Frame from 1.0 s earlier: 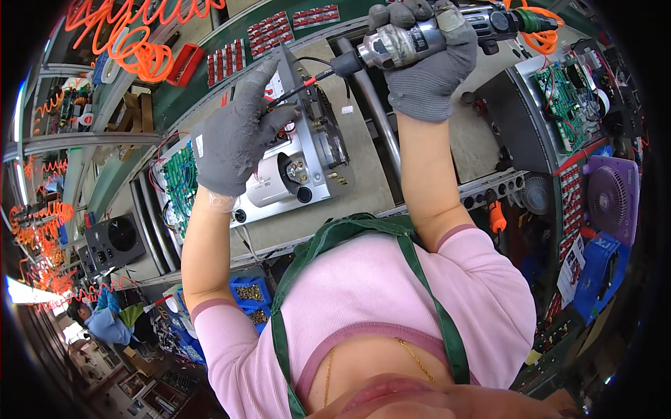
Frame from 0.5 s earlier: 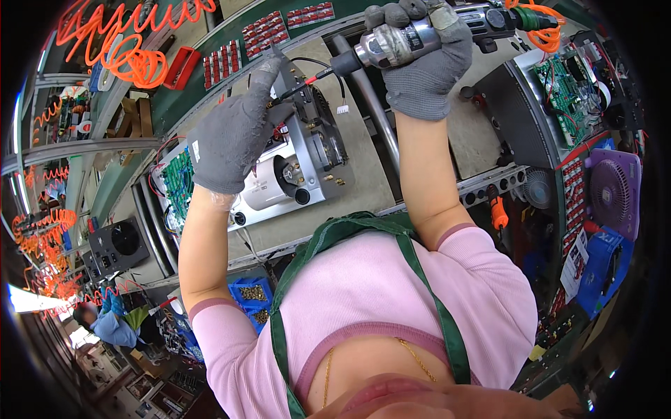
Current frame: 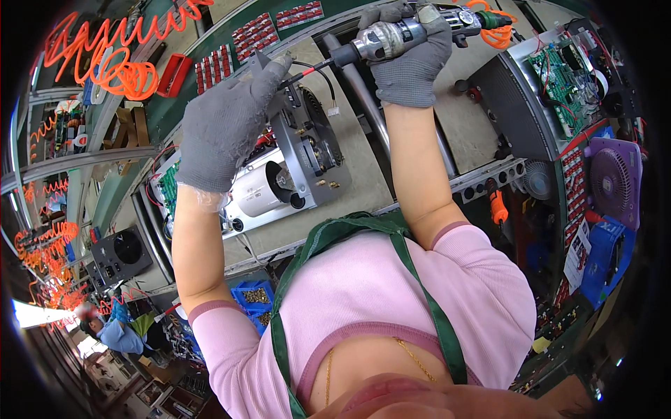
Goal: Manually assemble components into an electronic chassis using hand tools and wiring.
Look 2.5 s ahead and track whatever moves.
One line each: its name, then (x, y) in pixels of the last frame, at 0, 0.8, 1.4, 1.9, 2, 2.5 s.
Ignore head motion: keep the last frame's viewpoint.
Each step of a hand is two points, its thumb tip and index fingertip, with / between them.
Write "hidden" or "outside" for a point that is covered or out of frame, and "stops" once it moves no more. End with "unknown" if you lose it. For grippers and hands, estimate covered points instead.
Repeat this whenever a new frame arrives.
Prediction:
silver pneumatic screwdriver: (396, 38) (401, 63) (392, 70) stops
left hand: (278, 102)/(283, 56) (264, 120)/(251, 81) (263, 124)/(252, 87) (269, 114)/(256, 87) stops
right hand: (430, 10)/outside (420, 39)/(412, 29) (412, 47)/(404, 41) (413, 46)/(402, 36) stops

